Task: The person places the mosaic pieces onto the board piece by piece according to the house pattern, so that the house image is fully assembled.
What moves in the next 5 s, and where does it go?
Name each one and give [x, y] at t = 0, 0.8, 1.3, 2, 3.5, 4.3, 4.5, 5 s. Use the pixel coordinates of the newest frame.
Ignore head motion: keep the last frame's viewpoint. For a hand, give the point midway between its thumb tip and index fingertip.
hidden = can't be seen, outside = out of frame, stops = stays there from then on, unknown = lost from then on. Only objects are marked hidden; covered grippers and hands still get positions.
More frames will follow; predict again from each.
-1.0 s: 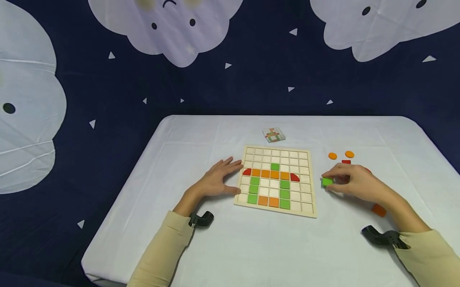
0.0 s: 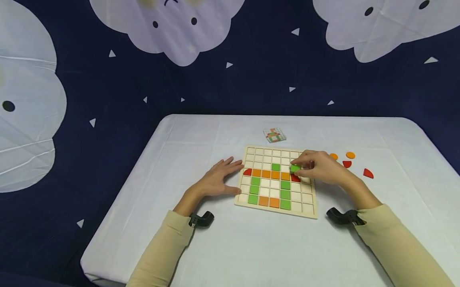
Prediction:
green square tile: [295, 169] [276, 163] [268, 165] stops
right hand: [295, 170] [274, 165] [266, 165] [265, 167] [332, 157] [350, 165] [349, 166] [343, 167]

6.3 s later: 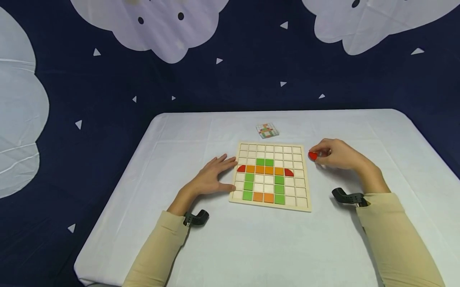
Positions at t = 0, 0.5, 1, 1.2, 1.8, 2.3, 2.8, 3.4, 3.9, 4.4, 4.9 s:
red quarter-circle tile: [313, 156] [296, 155] [286, 156] [282, 155] [267, 158] [259, 161] [253, 161] stops
right hand: [315, 157] [297, 157] [287, 156] [282, 156] [267, 160] [258, 163] [253, 161] [252, 162] [253, 162] [267, 161] [290, 158]

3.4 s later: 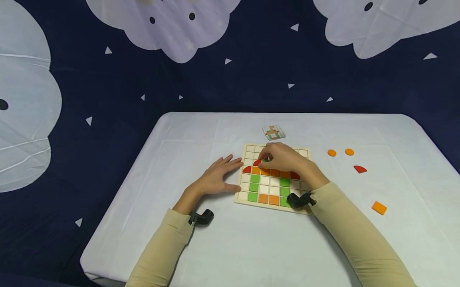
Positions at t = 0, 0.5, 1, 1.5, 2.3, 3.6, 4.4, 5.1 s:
red quarter-circle tile: [360, 169] [360, 169] [360, 169] [360, 169] hidden [351, 163] [323, 156] [301, 157]
right hand: [258, 164] [260, 164] [273, 162] [297, 161] [341, 162] [351, 164] [324, 156] [300, 158]

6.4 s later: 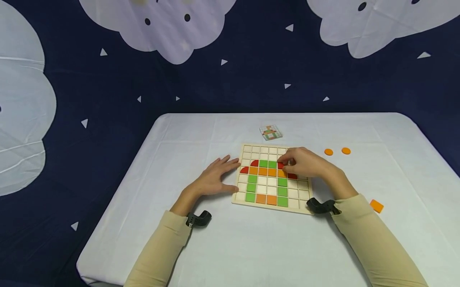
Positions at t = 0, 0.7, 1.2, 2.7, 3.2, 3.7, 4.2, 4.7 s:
orange square tile: [377, 206] [377, 206] [377, 206] [377, 207] [358, 193] [341, 180] [336, 175] [326, 170]
right hand: [281, 166] [279, 165] [289, 163] [370, 197] [357, 187] [339, 175] [336, 177] [328, 171]

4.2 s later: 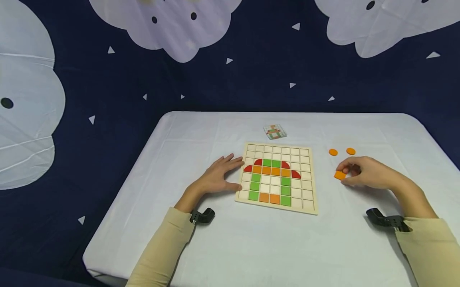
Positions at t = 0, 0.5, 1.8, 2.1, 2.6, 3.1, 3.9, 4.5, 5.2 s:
orange square tile: [340, 175] [330, 170] [288, 153] [282, 152] [277, 155] stops
right hand: [340, 178] [332, 171] [289, 155] [283, 153] [278, 155] [277, 156] [305, 149] [335, 150] [332, 152]

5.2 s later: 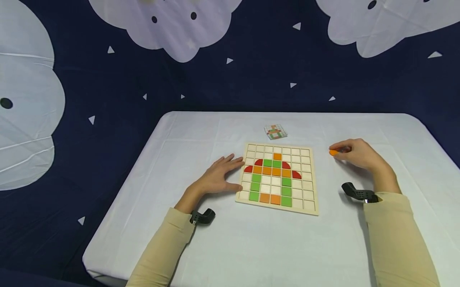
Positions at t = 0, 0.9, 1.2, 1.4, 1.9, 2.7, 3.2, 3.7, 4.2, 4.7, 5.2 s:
orange round tile: [333, 152] [317, 149] [312, 146] [306, 146] [292, 147] [277, 149] stops
right hand: [333, 152] [318, 150] [312, 146] [306, 147] [292, 148] [277, 149] [277, 149] [292, 143] [318, 147] [339, 143] [350, 146]

